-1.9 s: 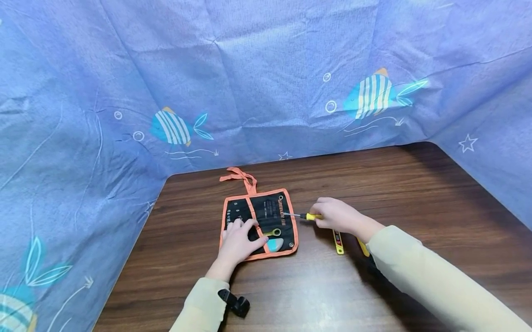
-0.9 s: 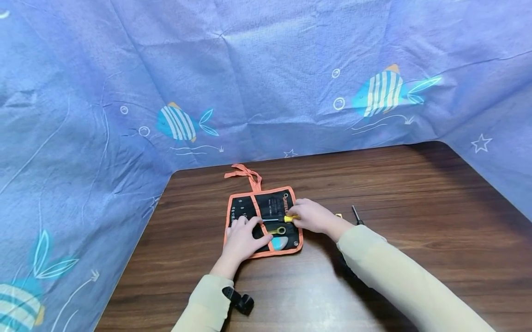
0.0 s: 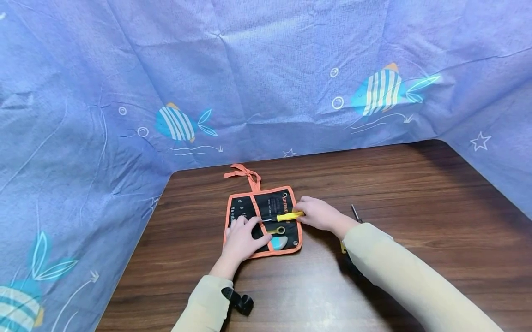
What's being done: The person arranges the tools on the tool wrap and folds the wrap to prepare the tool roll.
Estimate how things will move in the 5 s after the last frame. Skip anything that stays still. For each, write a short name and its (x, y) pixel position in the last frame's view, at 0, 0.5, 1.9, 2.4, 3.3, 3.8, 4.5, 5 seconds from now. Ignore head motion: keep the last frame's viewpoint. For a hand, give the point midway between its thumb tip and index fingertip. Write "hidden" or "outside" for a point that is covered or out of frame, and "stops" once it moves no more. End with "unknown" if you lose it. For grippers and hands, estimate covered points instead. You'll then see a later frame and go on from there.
yellow-handled screwdriver: (282, 218) (274, 219) (269, 220) stops
right hand: (295, 219) (284, 221) (281, 221) (278, 221) (276, 221) (271, 223) (280, 223) (303, 217)

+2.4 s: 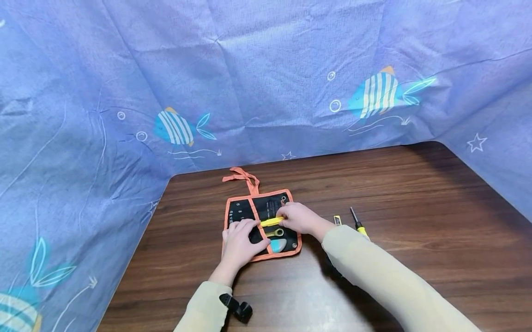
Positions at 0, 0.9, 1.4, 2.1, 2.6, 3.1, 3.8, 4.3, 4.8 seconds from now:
yellow-handled screwdriver: (359, 227) (359, 227) (359, 227) (359, 227) (359, 227) (359, 227) (359, 227) (372, 237) (372, 237)
right hand: (277, 224) (275, 224) (270, 225) (279, 225) (302, 219) (331, 219) (352, 226) (366, 238) (369, 240)

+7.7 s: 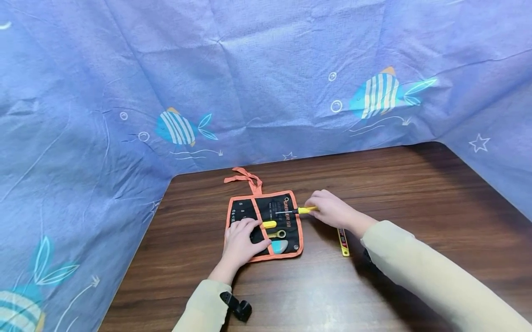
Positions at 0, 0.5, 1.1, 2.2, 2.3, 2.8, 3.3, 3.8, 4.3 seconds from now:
yellow-handled screwdriver: (301, 210) (291, 212) (280, 214) (276, 216) (276, 216) (275, 215) (273, 213) (268, 217) (268, 217)
right hand: (308, 213) (296, 213) (284, 215) (288, 216) (289, 216) (286, 216) (283, 214) (277, 217) (276, 218)

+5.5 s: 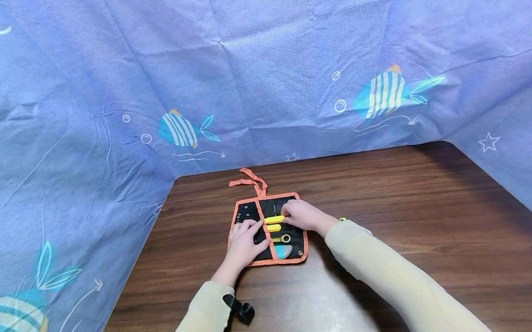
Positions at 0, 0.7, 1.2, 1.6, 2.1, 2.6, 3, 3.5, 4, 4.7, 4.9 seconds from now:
yellow utility knife: (343, 219) (343, 219) (343, 219) (343, 219) (343, 219) (343, 219) (347, 239) (347, 238) (344, 235) (327, 221) (319, 216)
right hand: (282, 221) (277, 222) (284, 216) (298, 215) (327, 218) (342, 230) (346, 236) (345, 235) (341, 233) (327, 222) (320, 217)

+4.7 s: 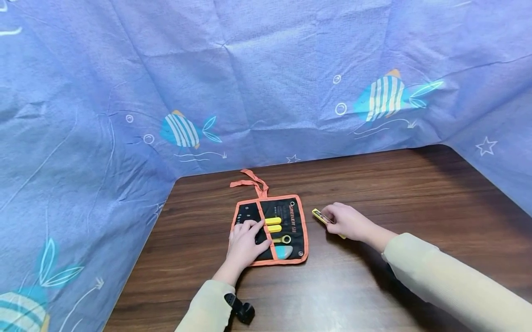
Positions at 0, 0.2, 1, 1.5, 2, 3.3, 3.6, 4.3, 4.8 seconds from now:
yellow utility knife: (327, 222) (318, 217) (292, 209) (289, 209) (285, 209) (276, 212) stops
left hand: (268, 231) (268, 231) (268, 231) (264, 227) (266, 220) stops
right hand: (328, 223) (320, 218) (296, 211) (289, 212) (286, 212) (276, 216) (276, 216) (277, 213) (287, 215)

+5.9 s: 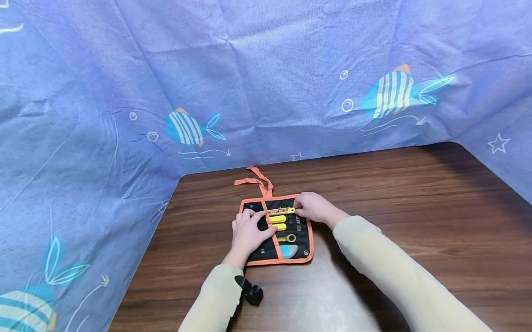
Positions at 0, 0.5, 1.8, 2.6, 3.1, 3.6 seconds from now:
left hand: (272, 220) (272, 221) (274, 221) (273, 219) (269, 218) (269, 243)
right hand: (295, 213) (287, 213) (276, 213) (286, 218) (289, 234) (291, 249)

